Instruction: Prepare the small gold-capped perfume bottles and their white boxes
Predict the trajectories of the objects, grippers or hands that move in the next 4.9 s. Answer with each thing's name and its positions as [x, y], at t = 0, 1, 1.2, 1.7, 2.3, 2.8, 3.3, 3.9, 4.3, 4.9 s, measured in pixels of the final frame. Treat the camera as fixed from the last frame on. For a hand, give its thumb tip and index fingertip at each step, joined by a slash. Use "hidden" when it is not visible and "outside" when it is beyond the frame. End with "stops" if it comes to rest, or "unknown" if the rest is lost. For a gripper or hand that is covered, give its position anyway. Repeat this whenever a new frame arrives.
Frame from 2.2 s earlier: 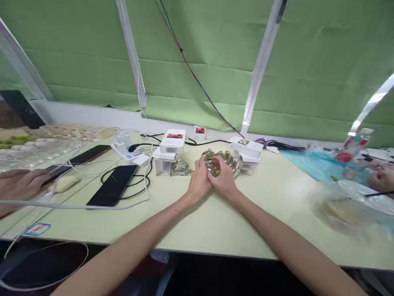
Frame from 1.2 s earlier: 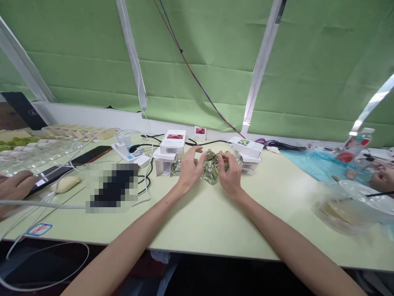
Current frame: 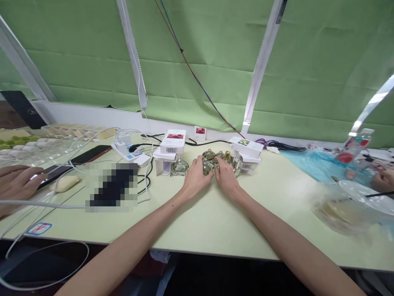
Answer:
right hand: [218, 167]/[213, 157] [216, 178]/[208, 161] [216, 178]/[208, 162] [217, 177]/[205, 167] [216, 176]/[206, 168] [215, 175]/[208, 171] [216, 178]/[209, 177] [215, 177]/[207, 169] [216, 175]/[207, 168] [213, 166]/[208, 167]

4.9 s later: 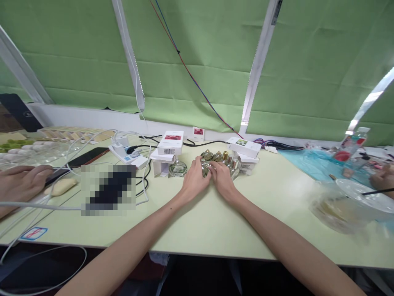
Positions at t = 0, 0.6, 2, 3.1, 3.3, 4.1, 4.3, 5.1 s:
left hand: [209, 170]/[203, 158] [211, 172]/[206, 160] [212, 173]/[210, 164] [208, 174]/[210, 165] [208, 175]/[210, 164] [209, 175]/[209, 167] [208, 174]/[208, 167] [206, 178]/[205, 169]
right hand: [211, 167]/[206, 168] [216, 160]/[214, 157] [213, 163]/[210, 156] [209, 165]/[206, 158] stops

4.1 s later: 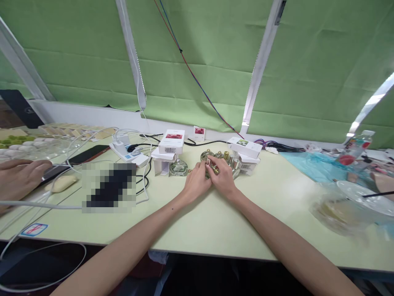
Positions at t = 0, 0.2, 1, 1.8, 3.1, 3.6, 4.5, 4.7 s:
left hand: [209, 174]/[209, 166] [209, 173]/[209, 166] [206, 177]/[205, 168] [206, 176]/[204, 169] [209, 177]/[207, 165] [211, 180]/[210, 170] [212, 184]/[210, 170] [213, 184]/[210, 169]

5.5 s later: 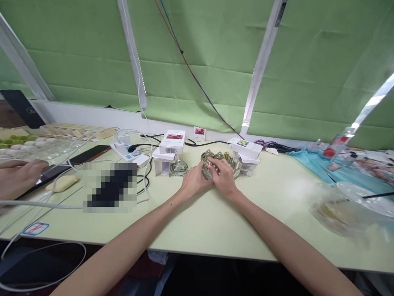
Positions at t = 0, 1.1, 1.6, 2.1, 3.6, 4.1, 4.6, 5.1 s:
left hand: [213, 182]/[206, 171] [210, 178]/[203, 173] [209, 178]/[203, 174] [211, 173]/[204, 176] stops

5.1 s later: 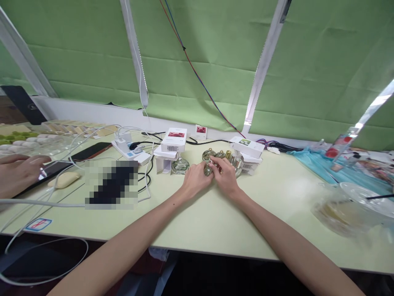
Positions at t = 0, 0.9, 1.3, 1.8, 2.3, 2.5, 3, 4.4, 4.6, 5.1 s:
left hand: [211, 170]/[208, 172] [217, 179]/[215, 161] [213, 177]/[215, 162] [213, 175]/[212, 161] [215, 173]/[213, 161] [215, 174]/[211, 162] [212, 172]/[208, 170] stops

